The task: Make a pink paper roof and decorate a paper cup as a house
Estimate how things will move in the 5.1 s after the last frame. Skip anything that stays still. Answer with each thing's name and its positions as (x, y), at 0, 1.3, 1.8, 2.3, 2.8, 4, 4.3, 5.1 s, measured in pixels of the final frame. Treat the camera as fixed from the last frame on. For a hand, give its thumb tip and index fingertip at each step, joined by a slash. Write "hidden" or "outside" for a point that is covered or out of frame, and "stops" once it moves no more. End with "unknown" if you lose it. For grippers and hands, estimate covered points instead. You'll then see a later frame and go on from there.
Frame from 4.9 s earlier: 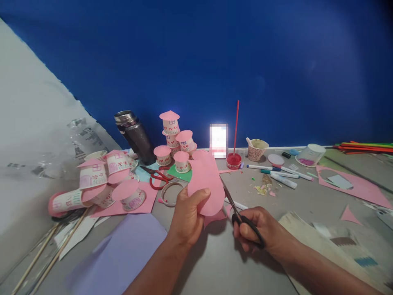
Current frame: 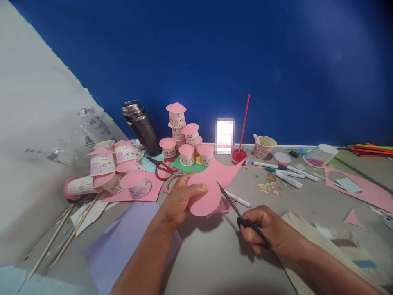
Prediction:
pink paper circle: (204, 194) (206, 196) (205, 197) (204, 202) (205, 202) (202, 208) (202, 209) (199, 214)
black-handled scissors: (237, 212) (237, 213) (237, 213) (237, 216) (238, 217) (238, 221) (237, 222) (238, 225)
spiky pink paper offcut: hidden hidden hidden hidden hidden (226, 193) (227, 196) (223, 203)
left hand: (209, 185)/(204, 171) (210, 187)/(202, 172) (210, 189)/(201, 173) (210, 193)/(204, 178) (210, 195)/(206, 182) (214, 195)/(207, 198) (213, 196)/(208, 197) (212, 203)/(207, 205)
right hand: (240, 232)/(254, 245) (240, 234)/(252, 247) (238, 235)/(253, 247) (240, 238)/(252, 251) (241, 239)/(253, 252) (239, 243)/(252, 253) (241, 243)/(256, 255) (243, 248)/(255, 260)

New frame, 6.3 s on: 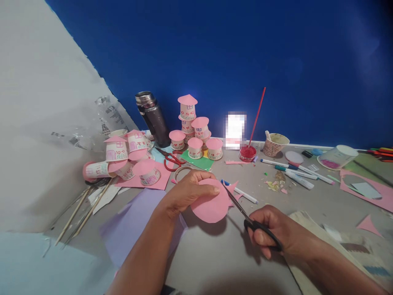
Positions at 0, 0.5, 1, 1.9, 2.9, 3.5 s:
pink paper circle: (210, 201) (208, 204) (208, 211) (205, 216) (219, 177) (253, 186)
black-handled scissors: (245, 215) (244, 216) (244, 220) (245, 225) (262, 186) (277, 180)
left hand: (221, 192)/(214, 194) (220, 195)/(213, 196) (220, 203)/(212, 203) (218, 210)/(208, 208) (220, 164)/(216, 166) (243, 170)/(239, 176)
right hand: (250, 235)/(259, 248) (249, 235)/(259, 249) (248, 243)/(260, 253) (250, 247)/(263, 256) (250, 193)/(258, 199) (262, 191)/(264, 188)

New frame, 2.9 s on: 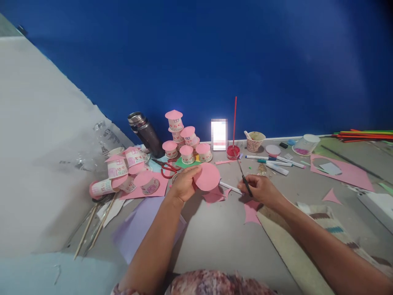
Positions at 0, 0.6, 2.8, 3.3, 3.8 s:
pink paper circle: (207, 177) (235, 180) (253, 163) (228, 194) (244, 174)
black-handled scissors: (244, 179) (253, 173) (270, 160) (247, 181) (265, 166)
left hand: (205, 166)/(204, 168) (224, 168)/(223, 174) unknown
right hand: (234, 186)/(242, 190) (241, 183)/(245, 180) (257, 164)/(262, 167) (236, 193)/(240, 190) (253, 173)/(256, 174)

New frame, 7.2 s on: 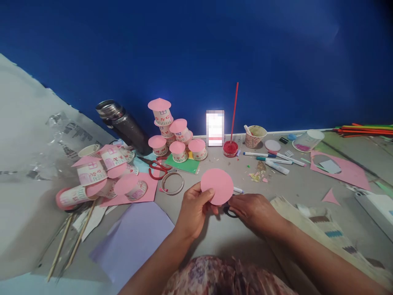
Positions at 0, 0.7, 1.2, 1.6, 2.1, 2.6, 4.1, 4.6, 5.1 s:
pink paper circle: (217, 186) (229, 189) (228, 195) (228, 196) (229, 196) (226, 196) (230, 196) (226, 195) (228, 198)
left hand: (218, 188)/(217, 191) (231, 208)/(222, 179) (231, 198)/(221, 184) (228, 197)/(220, 186) (227, 196)/(220, 188) (224, 192)/(217, 188) (236, 206)/(224, 190) (230, 203)/(221, 189) (224, 193)/(223, 189)
right hand: (230, 206)/(230, 212) (238, 193)/(236, 195) (234, 195)/(237, 196) (233, 197)/(233, 190) (232, 198)/(232, 190) (227, 204)/(227, 185) (235, 204)/(229, 190) (235, 201)/(232, 187) (240, 195)/(236, 199)

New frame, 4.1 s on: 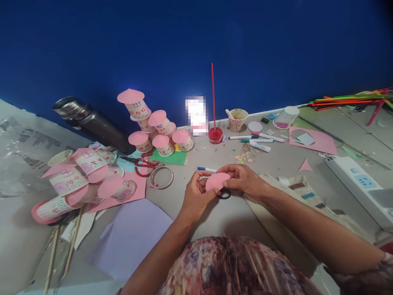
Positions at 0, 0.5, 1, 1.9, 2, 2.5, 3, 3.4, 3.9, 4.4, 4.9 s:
pink paper circle: (217, 181) (213, 181) (215, 183) (193, 173) (190, 171) (180, 168) (175, 168) (187, 172) (190, 174) (188, 174) (185, 172)
black-handled scissors: (223, 193) (223, 193) (223, 193) (221, 187) (219, 184) (221, 179) (219, 190) (217, 191) (218, 191) (218, 191) (229, 168)
left hand: (223, 189)/(211, 176) (218, 187)/(208, 176) (209, 179)/(210, 176) (189, 176)/(191, 178) (187, 175)/(188, 176) (176, 174)/(176, 174) (173, 172)/(175, 170) (182, 178)/(182, 178) (186, 178)/(185, 180) (186, 175)/(189, 172) (183, 172)/(185, 176)
right hand: (221, 187)/(216, 175) (222, 185)/(219, 172) (226, 179)/(223, 182) (224, 190)/(224, 189) (222, 189)/(222, 189) (221, 190)/(219, 196) (220, 204)/(223, 202) (219, 207)/(223, 203) (215, 205)/(224, 205) (216, 205)/(224, 205) (227, 179)/(232, 179)

